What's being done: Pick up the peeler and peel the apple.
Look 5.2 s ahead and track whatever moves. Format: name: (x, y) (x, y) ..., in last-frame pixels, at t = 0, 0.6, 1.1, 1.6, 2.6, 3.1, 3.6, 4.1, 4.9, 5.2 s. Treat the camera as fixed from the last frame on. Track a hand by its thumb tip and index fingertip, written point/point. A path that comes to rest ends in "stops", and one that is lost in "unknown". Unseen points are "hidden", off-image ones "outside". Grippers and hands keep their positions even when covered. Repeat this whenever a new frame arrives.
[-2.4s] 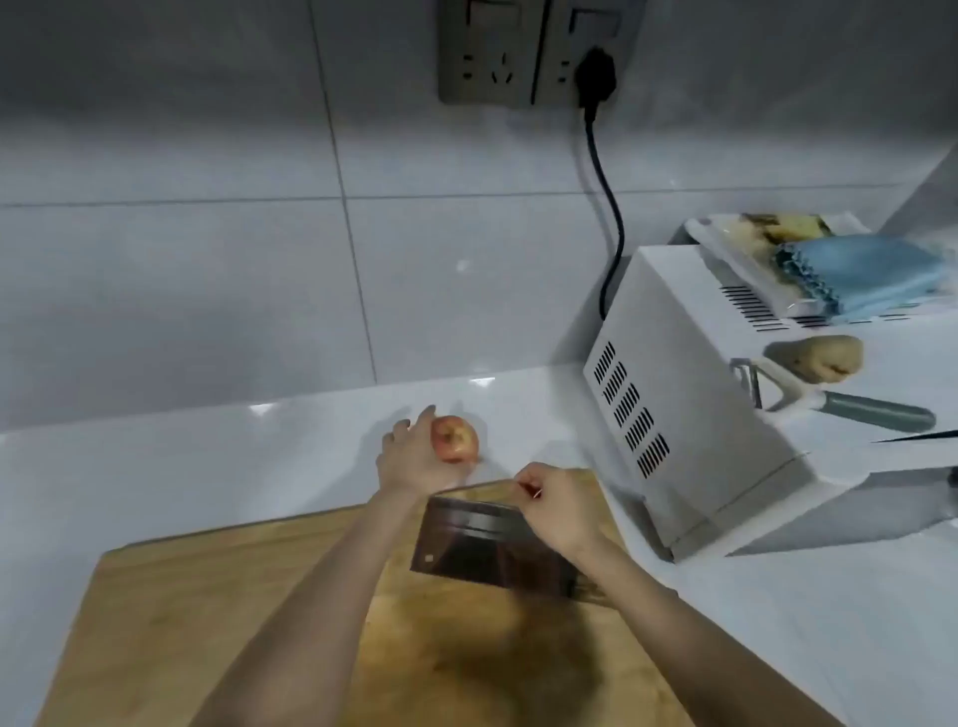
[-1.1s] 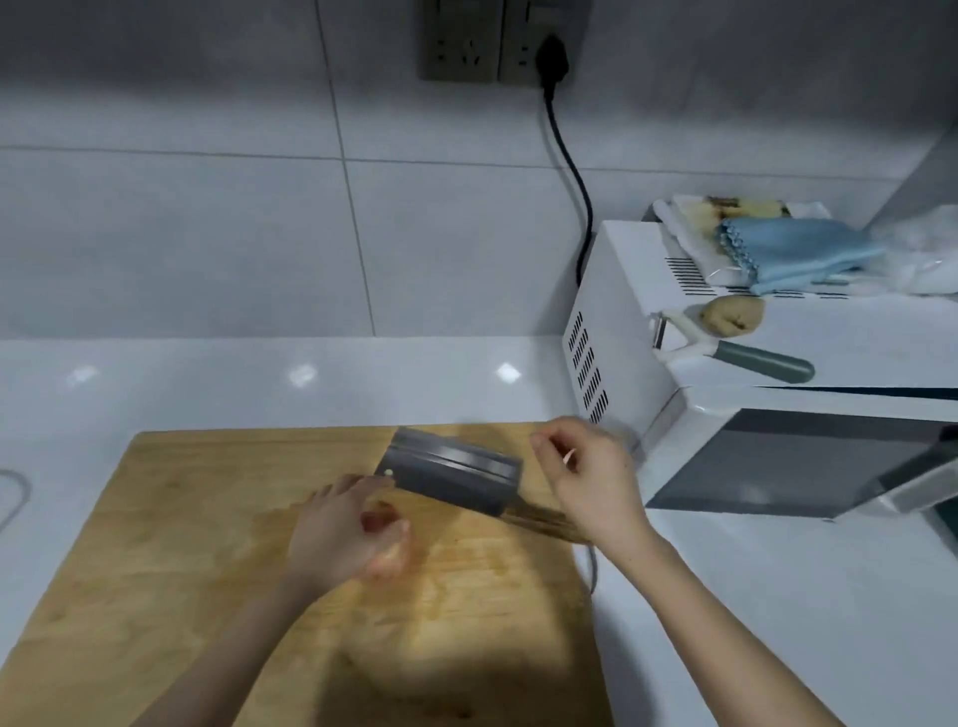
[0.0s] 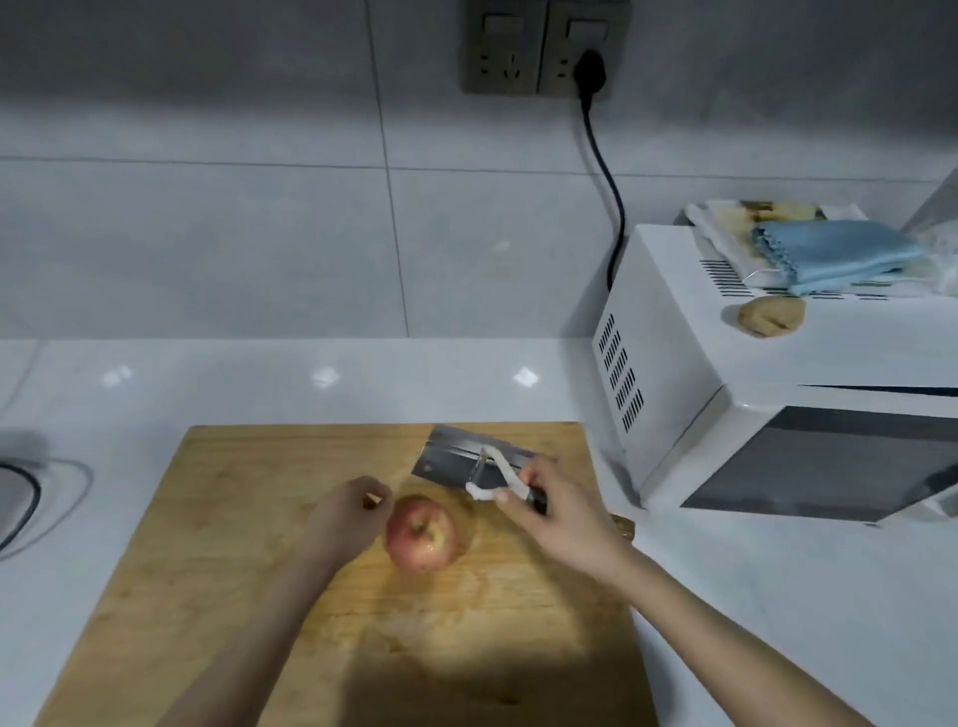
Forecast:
red apple: (422, 535) (422, 543) (405, 538) (394, 565) (412, 587) outside outside outside outside outside
white peeler with teal handle: (516, 484) (468, 523) (460, 529) (502, 490) (448, 503) (208, 693) outside outside outside outside
left hand: (390, 498)/(391, 503) (419, 525)/(409, 520) (406, 515)/(428, 517) (415, 544)/(440, 504) (424, 519)/(454, 567) (189, 711)/outside outside outside outside outside
right hand: (494, 486)/(520, 495) (461, 517)/(454, 516) (453, 516)/(445, 533) (478, 492)/(483, 492) (396, 512)/(422, 510) (144, 693)/(200, 696) outside outside outside outside

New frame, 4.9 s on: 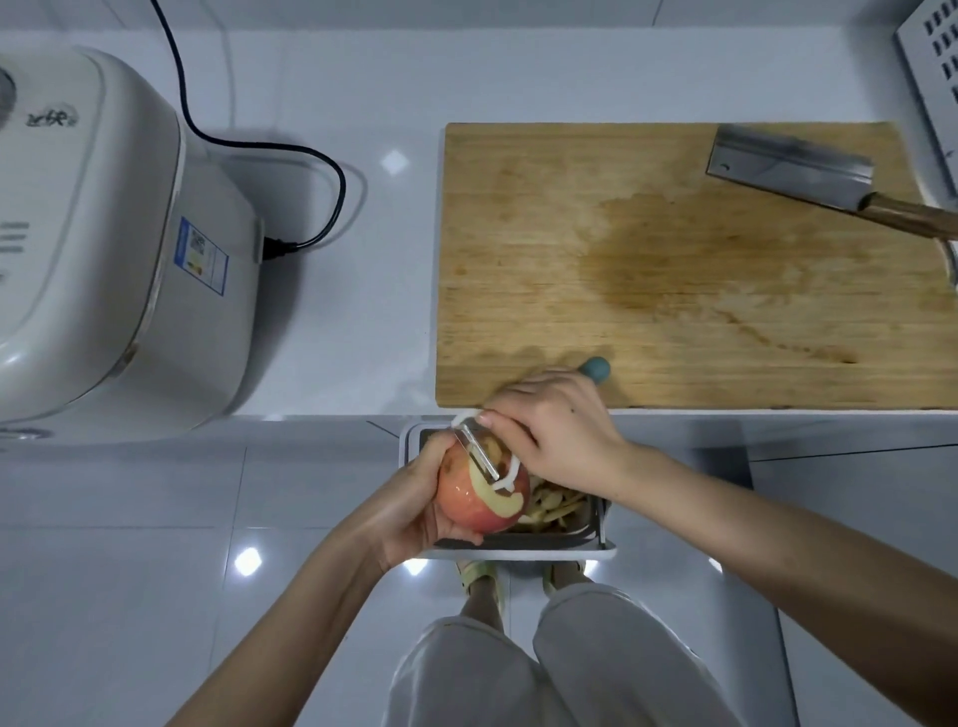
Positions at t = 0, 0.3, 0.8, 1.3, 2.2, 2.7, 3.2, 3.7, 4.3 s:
red apple: (482, 487) (476, 485) (445, 450) (472, 454) (464, 469) (472, 465) (472, 463) (449, 487) (448, 478)
white peeler with teal handle: (522, 426) (516, 430) (552, 486) (533, 475) (568, 440) (568, 509) (545, 453) (538, 454) (564, 454)
left hand: (473, 427)/(505, 464) (452, 424)/(494, 451) (434, 407)/(462, 412) (467, 417)/(492, 419) (442, 422)/(480, 440) (489, 467)/(494, 445) (490, 444)/(503, 443) (463, 473)/(479, 486) (461, 484)/(479, 477)
right hand: (480, 402)/(492, 421) (480, 402)/(495, 432) (517, 440)/(520, 475) (513, 427)/(504, 454) (534, 415)/(529, 428) (534, 485)/(528, 505) (504, 421)/(514, 437) (495, 427)/(507, 444) (515, 429)/(535, 455)

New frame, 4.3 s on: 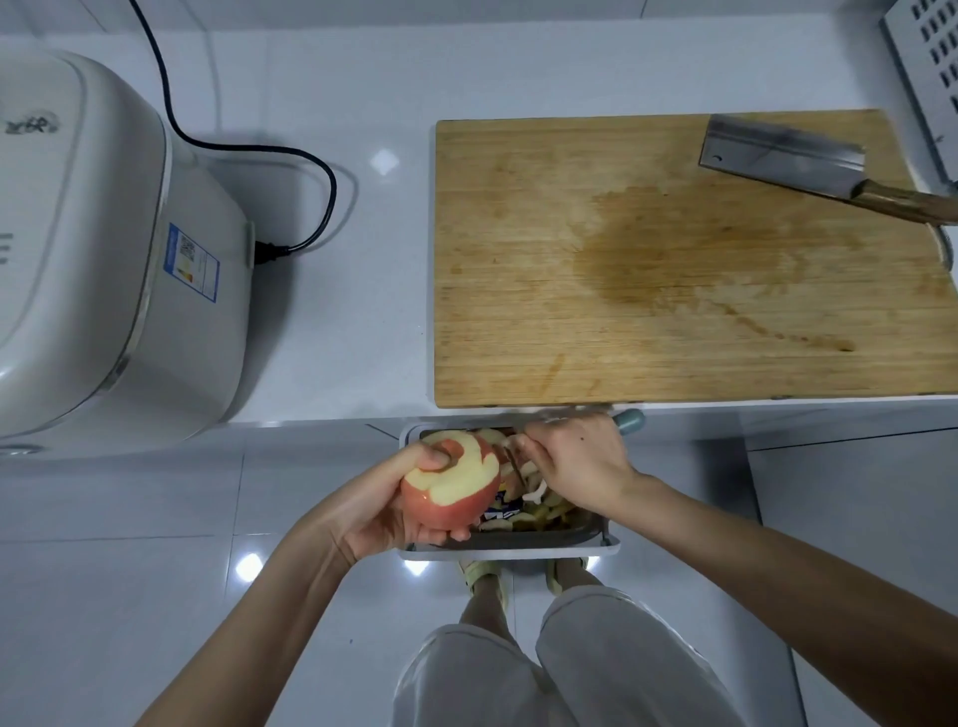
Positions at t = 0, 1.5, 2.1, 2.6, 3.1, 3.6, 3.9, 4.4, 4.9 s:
red apple: (451, 480) (455, 460) (451, 465) (444, 461) (467, 467) (446, 479) (432, 468) (439, 465) (441, 476)
white peeler with teal handle: (566, 451) (548, 454) (550, 433) (570, 495) (526, 451) (530, 454) (562, 466) (539, 463) (542, 443)
left hand: (464, 485)/(481, 477) (458, 464)/(474, 451) (458, 454)/(476, 456) (452, 451)/(466, 442) (474, 446)/(487, 448) (448, 464)/(473, 471) (437, 459)/(464, 465) (449, 455)/(457, 459) (457, 470)/(481, 467)
right hand: (516, 427)/(537, 453) (520, 414)/(522, 450) (510, 412)/(516, 424) (517, 441)/(523, 467) (484, 424)/(482, 427) (495, 427)/(488, 431) (535, 443)/(534, 464) (509, 425)/(509, 460) (503, 418)/(504, 430)

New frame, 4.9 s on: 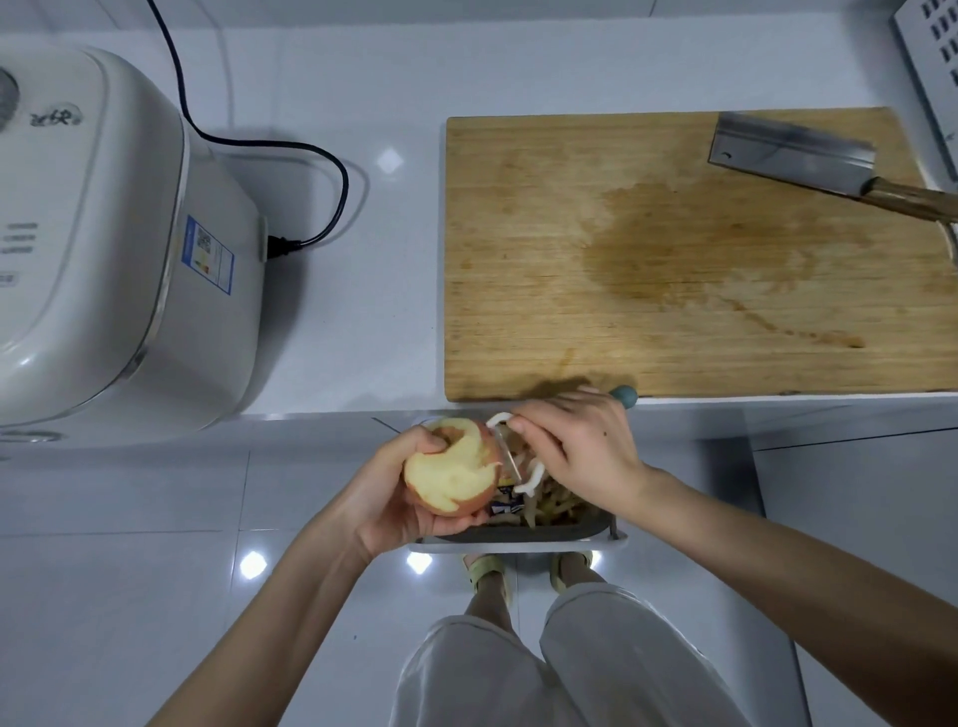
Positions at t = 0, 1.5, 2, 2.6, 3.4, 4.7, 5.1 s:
red apple: (452, 466) (451, 442) (453, 447) (456, 446) (455, 448) (474, 464) (457, 465)
white peeler with teal handle: (552, 435) (572, 487) (548, 496) (599, 471) (605, 465) (542, 446) (560, 438)
left hand: (469, 459)/(492, 458) (461, 429)/(475, 430) (464, 430)/(469, 429) (461, 422)/(472, 426) (461, 427)/(471, 432) (475, 440)/(494, 446) (461, 454)/(497, 452)
right hand: (514, 409)/(514, 422) (525, 453)/(521, 477) (486, 456)/(490, 463) (506, 468)/(530, 416) (528, 445)/(563, 457) (502, 411)/(492, 415) (518, 405)/(506, 416)

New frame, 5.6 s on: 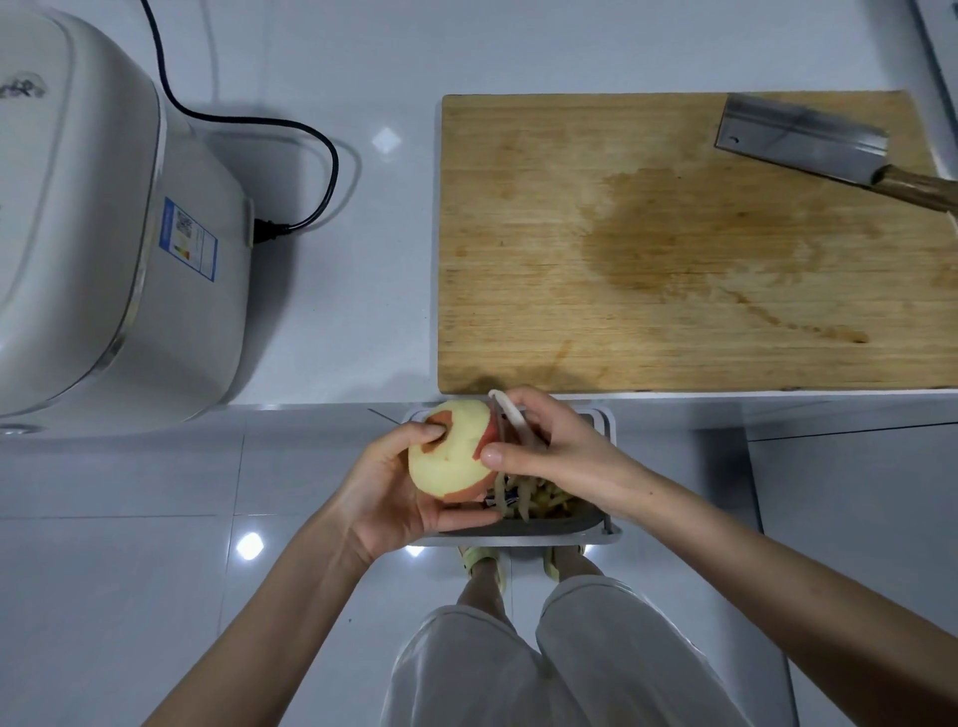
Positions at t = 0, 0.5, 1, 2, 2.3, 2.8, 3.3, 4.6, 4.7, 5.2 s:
white peeler with teal handle: (525, 433) (554, 436) (534, 423) (575, 452) (590, 448) (564, 428) (572, 439) (553, 434) (559, 433) (555, 472)
left hand: (463, 449)/(490, 431) (453, 445)/(483, 447) (461, 431)/(474, 438) (455, 445)/(482, 436) (454, 448)/(481, 437) (474, 424)/(492, 427) (456, 431)/(501, 453) (438, 429)/(483, 461) (451, 426)/(494, 470) (462, 458)/(500, 446)
right hand: (475, 447)/(476, 414) (500, 446)/(511, 425) (476, 402)/(484, 413) (517, 415)/(537, 452) (535, 410)/(538, 432) (510, 405)/(502, 409) (532, 421)/(530, 439) (513, 394)/(507, 408) (513, 400)/(509, 414) (500, 416)/(492, 426)

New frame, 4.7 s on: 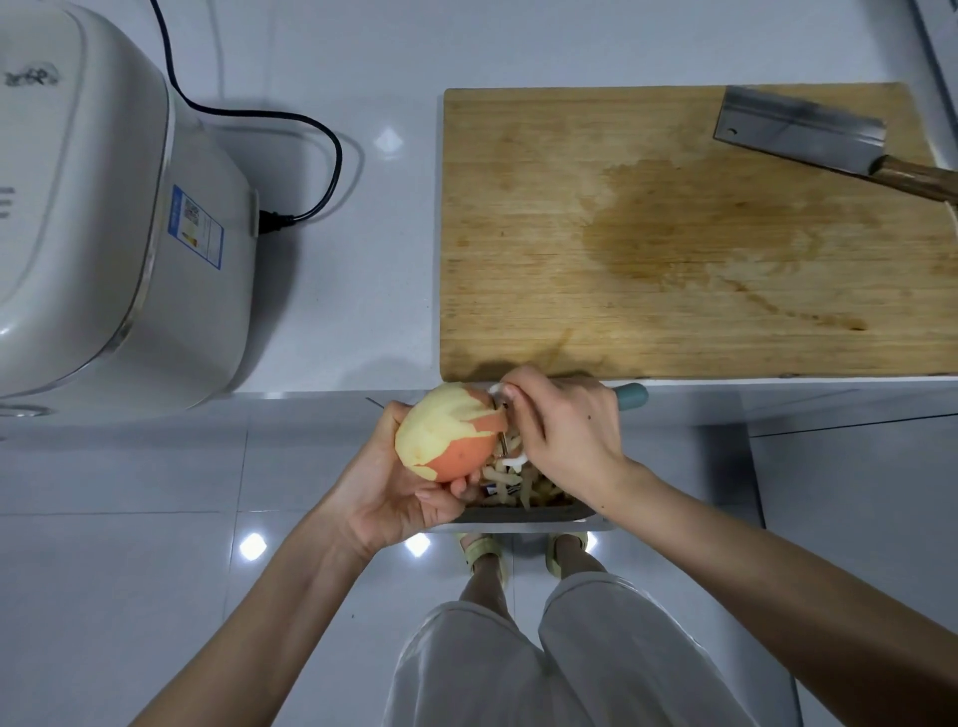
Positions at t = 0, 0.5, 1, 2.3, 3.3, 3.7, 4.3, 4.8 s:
red apple: (448, 432) (455, 437) (466, 439) (445, 431) (465, 414) (456, 434) (477, 422) (477, 419)
white peeler with teal handle: (558, 415) (555, 450) (550, 436) (570, 416) (579, 422) (600, 429) (568, 395) (586, 414)
left hand: (453, 406)/(495, 451) (463, 434)/(500, 428) (469, 429)/(513, 449) (438, 412)/(483, 432) (466, 399)/(519, 420) (451, 411)/(484, 429) (478, 403)/(507, 410) (471, 399)/(519, 415)
right hand: (513, 382)/(510, 398) (501, 394)/(493, 407) (514, 454)/(512, 435) (537, 398)/(530, 392) (544, 434)/(533, 415) (555, 418)/(546, 409) (514, 369)/(517, 382) (547, 409)/(539, 412)

